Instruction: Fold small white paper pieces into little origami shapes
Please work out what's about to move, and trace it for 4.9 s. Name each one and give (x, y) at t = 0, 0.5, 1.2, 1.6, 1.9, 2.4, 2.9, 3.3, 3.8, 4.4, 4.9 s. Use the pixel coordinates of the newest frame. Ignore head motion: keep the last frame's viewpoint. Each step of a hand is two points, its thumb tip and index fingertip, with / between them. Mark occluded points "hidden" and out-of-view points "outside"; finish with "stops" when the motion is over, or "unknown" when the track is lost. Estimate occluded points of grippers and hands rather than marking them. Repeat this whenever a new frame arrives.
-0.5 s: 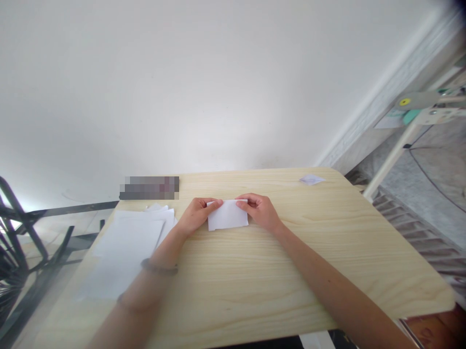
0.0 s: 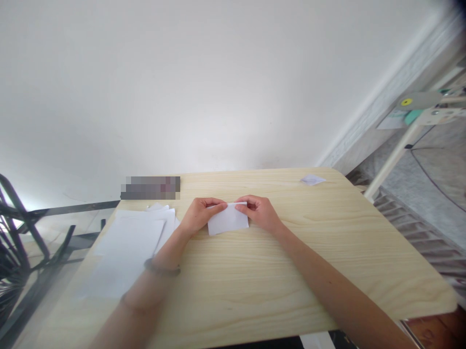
small white paper piece: (228, 219) (229, 224) (229, 222) (230, 224) (244, 220) (234, 226) (231, 222) (244, 215) (231, 216) (229, 220) (228, 221)
right hand: (239, 207)/(236, 205) (234, 209)/(231, 210) (249, 204)/(241, 206) (236, 209)/(232, 212) (249, 206)/(247, 210) (243, 211)/(241, 215) (244, 206)/(241, 208) (256, 201)/(254, 206) (241, 205)/(241, 204) (243, 215)/(233, 210) (242, 219)/(231, 214)

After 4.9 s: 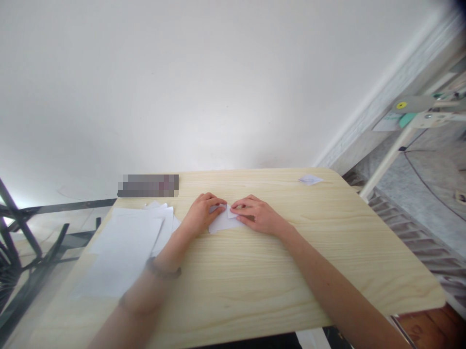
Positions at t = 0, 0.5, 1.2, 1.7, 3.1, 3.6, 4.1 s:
small white paper piece: (226, 219) (226, 221) (229, 219) (226, 223) (228, 225) stops
left hand: (224, 208)/(228, 204) (224, 209)/(230, 207) (229, 209)/(229, 203) (227, 207)/(228, 208) (227, 209)/(229, 213) stops
right hand: (240, 218)/(229, 213) (240, 218)/(229, 215) (243, 215)/(240, 221) (235, 212)/(235, 214) (243, 216)/(244, 221) stops

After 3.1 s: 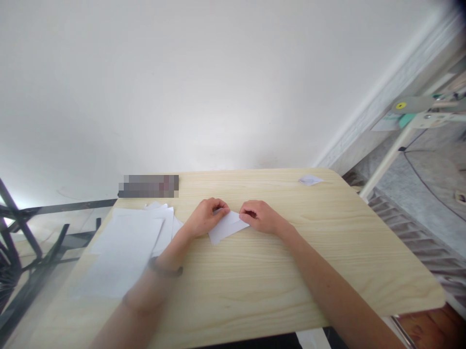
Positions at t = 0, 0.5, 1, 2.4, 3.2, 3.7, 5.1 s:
small white paper piece: (229, 226) (230, 228) (230, 229) (234, 212) (235, 198) stops
left hand: (228, 210)/(229, 213) (227, 212)/(231, 216) (228, 211)/(229, 216) (222, 209)/(229, 207) (229, 215)/(235, 206) (229, 216)/(240, 208) (234, 218)/(242, 210)
right hand: (244, 216)/(245, 221) (243, 216)/(245, 222) (245, 217)/(246, 222) (243, 212)/(240, 206) (245, 200)/(246, 204) (246, 201)/(247, 204) (244, 206)/(244, 201)

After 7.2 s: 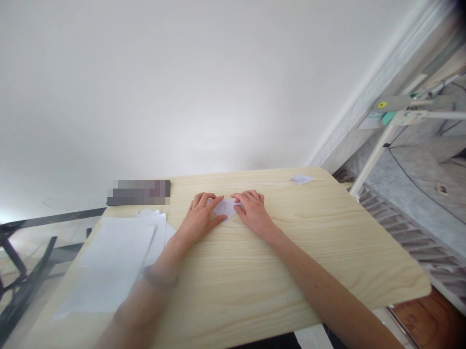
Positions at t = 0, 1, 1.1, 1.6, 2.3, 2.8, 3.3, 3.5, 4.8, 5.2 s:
left hand: (224, 216)/(225, 198) (223, 217)/(222, 209) (223, 216)/(221, 209) (223, 216)/(220, 208) (221, 212)/(217, 210) (221, 214)/(220, 206) (224, 217)/(223, 204) (224, 215)/(220, 209) (218, 206)/(218, 204) (215, 207)/(218, 206)
right hand: (237, 206)/(231, 198) (242, 207)/(243, 214) (242, 207)/(243, 215) (234, 209)/(232, 212) (235, 208)/(236, 210) (234, 212)/(234, 208) (235, 216)/(236, 210) (236, 214)/(235, 209) (236, 206)/(236, 211) (240, 206)/(237, 205)

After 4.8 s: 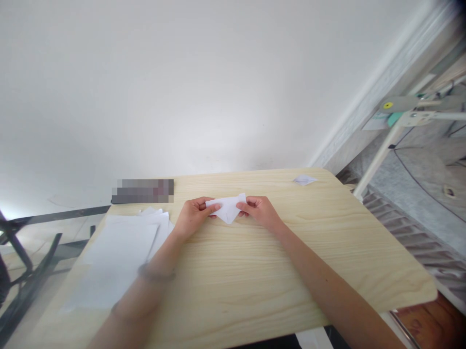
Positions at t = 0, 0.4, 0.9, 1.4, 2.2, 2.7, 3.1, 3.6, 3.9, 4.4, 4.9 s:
left hand: (221, 206)/(221, 204) (217, 207)/(221, 205) (219, 212)/(222, 211) (219, 212)/(222, 213) (217, 209)/(221, 207) (218, 209)/(220, 207) (217, 209)/(221, 208) (217, 209)/(221, 208) (215, 209)/(220, 206) (223, 216)/(228, 214) (220, 211)/(224, 210)
right hand: (239, 206)/(238, 211) (242, 207)/(240, 205) (241, 209)/(239, 211) (238, 208)/(237, 211) (237, 206)/(237, 209) (237, 206)/(238, 207) (233, 214)/(226, 211) (235, 217)/(226, 217) (242, 214)/(233, 214) (240, 213)/(232, 212) (234, 212)/(229, 210)

